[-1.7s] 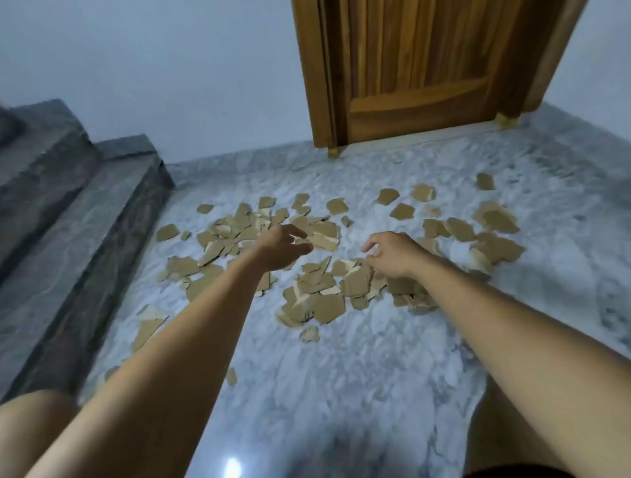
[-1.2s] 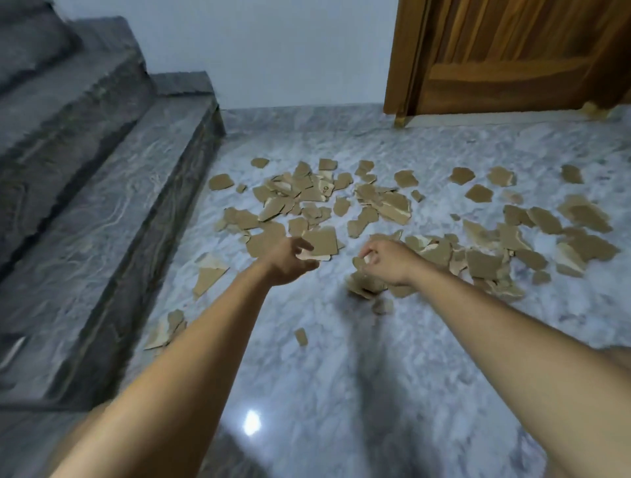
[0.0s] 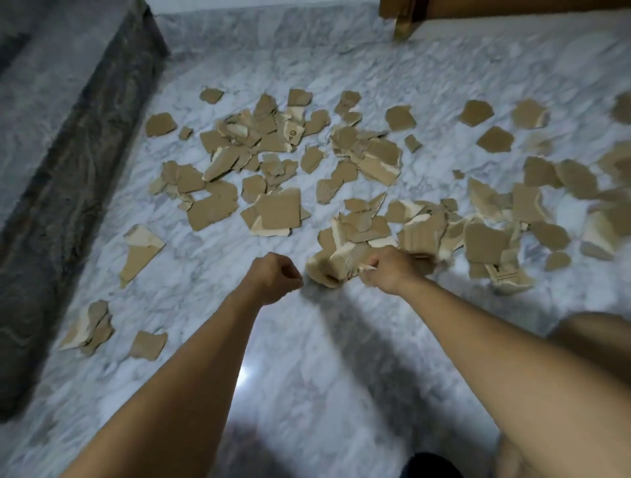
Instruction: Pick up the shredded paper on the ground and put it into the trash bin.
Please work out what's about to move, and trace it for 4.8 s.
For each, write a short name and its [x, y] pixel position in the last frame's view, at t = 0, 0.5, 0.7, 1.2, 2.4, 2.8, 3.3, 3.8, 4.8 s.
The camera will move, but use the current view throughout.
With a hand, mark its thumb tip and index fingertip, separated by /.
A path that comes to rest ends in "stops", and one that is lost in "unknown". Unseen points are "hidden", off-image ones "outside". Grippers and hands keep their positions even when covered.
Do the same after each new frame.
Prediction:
bunch of torn brown cardboard scraps: [333, 258] [339, 259] [341, 262] [338, 276] [360, 239] [355, 215] [329, 256] [333, 260] [427, 257]
bunch of torn brown cardboard scraps: [369, 264] [373, 267] [371, 271] [407, 299] [425, 247] [433, 255] [390, 247] [390, 264] [483, 307]
left hand: [300, 283]/[298, 283] [346, 260]/[332, 256] [343, 256]/[333, 249] [343, 275]/[320, 249] [367, 229]/[359, 215] [363, 209]/[352, 184] [327, 249]/[320, 241] [331, 251]/[335, 236] [447, 262]/[459, 230]
right hand: [366, 275]/[371, 279] [372, 273]/[375, 264] [370, 279]/[379, 261] [400, 298]/[409, 278] [418, 238]/[435, 234] [432, 254]/[446, 239] [376, 238]/[390, 220] [374, 261]/[397, 240] [491, 313]/[503, 295]

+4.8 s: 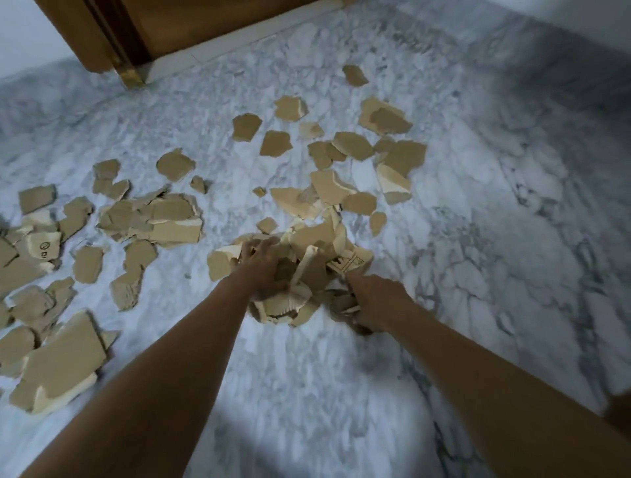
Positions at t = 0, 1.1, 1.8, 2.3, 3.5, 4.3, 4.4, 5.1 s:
bunch of torn brown cardboard scraps: [281, 286] [333, 265] [198, 255] [233, 288] [229, 260] [219, 287] [234, 315] [259, 325]
bunch of torn brown cardboard scraps: [347, 306] [384, 309] [328, 279] [357, 316] [341, 280] [335, 248] [346, 240] [353, 274]
left hand: [292, 287]/[286, 247] [332, 266]/[325, 257] [192, 243]/[187, 252] [236, 282]/[222, 284] [228, 249]/[216, 260] [225, 274]/[208, 283] [242, 300]/[232, 297] [267, 315]/[261, 296]
right hand: [352, 312]/[351, 287] [376, 309]/[383, 288] [312, 277]/[318, 265] [341, 313]/[354, 290] [326, 291]/[336, 267] [328, 253]/[339, 215] [341, 247]/[352, 212] [344, 280]/[354, 255]

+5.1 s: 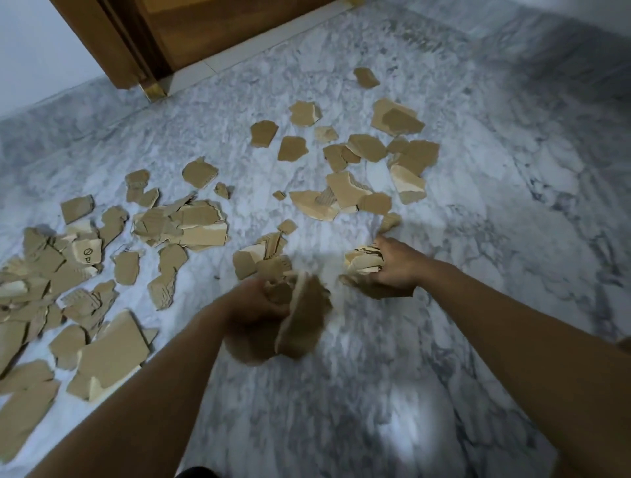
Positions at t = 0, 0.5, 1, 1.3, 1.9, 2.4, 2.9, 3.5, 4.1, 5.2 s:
bunch of torn brown cardboard scraps: [286, 320] [275, 272] [278, 257] [263, 286] [276, 329] [270, 277] [292, 260] [548, 234] hidden hidden
bunch of torn brown cardboard scraps: [372, 271] [363, 295] [354, 314] [353, 314] [348, 311] [351, 315] [374, 313] [616, 258] hidden hidden
left hand: [293, 311]/[286, 294] [274, 262]/[265, 258] [283, 248]/[274, 239] [269, 276]/[265, 268] [279, 326]/[286, 305] [276, 273]/[279, 261] [299, 253]/[298, 244] [569, 231]/[548, 221] unknown
right hand: [363, 277]/[372, 254] [353, 293]/[361, 274] [343, 313]/[352, 289] [339, 311]/[349, 288] [338, 311]/[347, 289] [342, 317]/[350, 297] [354, 306]/[375, 298] outside unknown

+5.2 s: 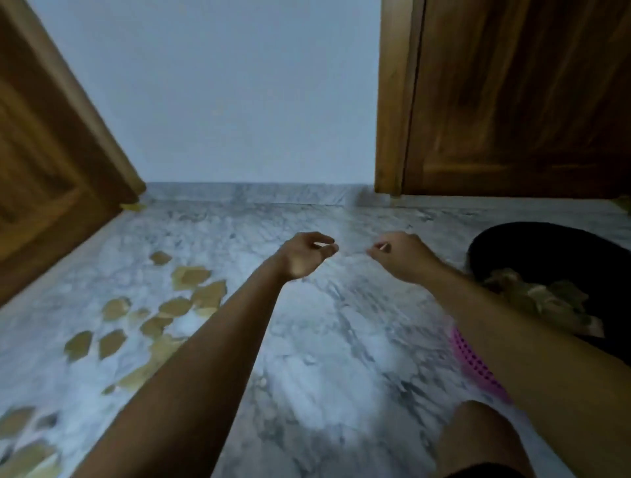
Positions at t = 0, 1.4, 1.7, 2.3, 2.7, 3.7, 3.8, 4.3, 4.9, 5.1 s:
bunch of torn brown cardboard scraps: outside outside outside outside [105, 457] outside outside outside outside outside
bunch of torn brown cardboard scraps: [109, 471] [109, 471] [107, 475] [136, 470] [116, 407] [127, 444] [127, 460] [121, 477] [144, 414] [159, 394]
left hand: [337, 244]/[334, 243] outside outside outside [99, 453]/[89, 445] [70, 476]/outside outside outside outside outside
right hand: [365, 248]/[374, 259] [163, 464]/[161, 462] outside/[100, 475] outside/[139, 469] [107, 423]/[117, 410] [118, 455]/[134, 438] [119, 471]/[133, 453] outside/[120, 471] [126, 428]/[137, 414] [140, 411]/[151, 391]

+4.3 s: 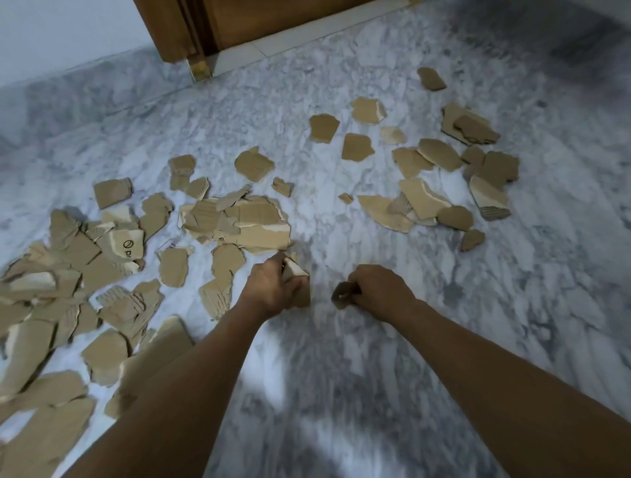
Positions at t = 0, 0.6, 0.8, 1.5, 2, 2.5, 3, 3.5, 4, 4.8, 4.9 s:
bunch of torn brown cardboard scraps: [295, 283] [300, 272] [314, 267] [360, 227] [344, 233] [342, 223] [395, 194] [393, 222] [390, 229] [377, 212] [361, 197]
bunch of torn brown cardboard scraps: [344, 294] [399, 256] [429, 248] [425, 240] [381, 251] [387, 238] [483, 205] [448, 218] [439, 194] [431, 189] [453, 184]
left hand: [300, 275]/[288, 263] [308, 262]/[291, 261] [323, 258]/[306, 256] [374, 218]/[358, 223] [360, 221]/[344, 230] [356, 212]/[339, 218] [410, 197]/[394, 198] [404, 222]/[393, 198] [401, 224]/[384, 201] [385, 206]/[378, 197] [371, 191]/[359, 181]
right hand: [347, 293]/[354, 291] [392, 260]/[400, 252] [420, 256]/[428, 239] [426, 244]/[433, 248] [385, 251]/[392, 251] [393, 233]/[400, 234] [480, 208]/[500, 215] [454, 224]/[461, 206] [443, 190]/[458, 201] [424, 189]/[433, 190] [448, 188]/[453, 182]

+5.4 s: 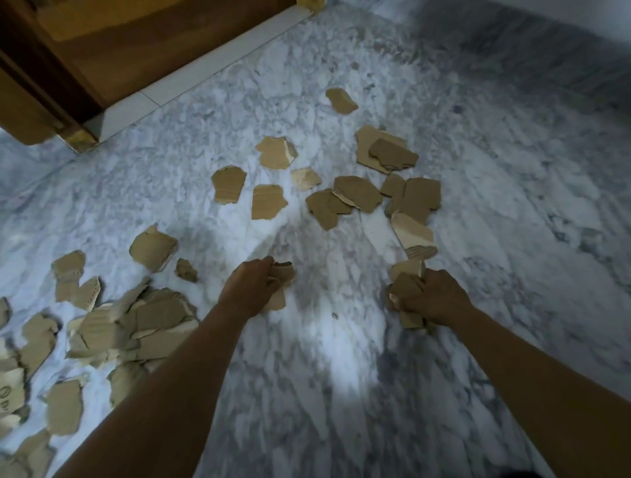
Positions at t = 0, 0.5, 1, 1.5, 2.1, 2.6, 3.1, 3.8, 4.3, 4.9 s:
bunch of torn brown cardboard scraps: [278, 284] [274, 290] [273, 295] [274, 286] [355, 196] [360, 193] [357, 197] [351, 177] [336, 229] [342, 214]
bunch of torn brown cardboard scraps: [408, 292] [358, 301] [339, 329] [356, 305] [445, 211] [411, 228] [422, 199] [406, 216] [388, 195] [424, 204]
left hand: [275, 280]/[268, 273] [271, 283]/[269, 273] [275, 291]/[271, 278] [278, 280]/[275, 268] [373, 194]/[356, 170] [361, 199]/[363, 178] [359, 202]/[347, 182] [352, 182]/[351, 162] [335, 230]/[338, 204] [346, 214]/[344, 198]
right hand: [389, 289]/[407, 289] [362, 325]/[368, 312] [349, 354]/[331, 309] [362, 322]/[376, 320] [435, 223]/[437, 213] [399, 240]/[422, 221] [415, 209]/[426, 212] [392, 220]/[412, 205] [372, 199]/[395, 179] [409, 189]/[417, 194]

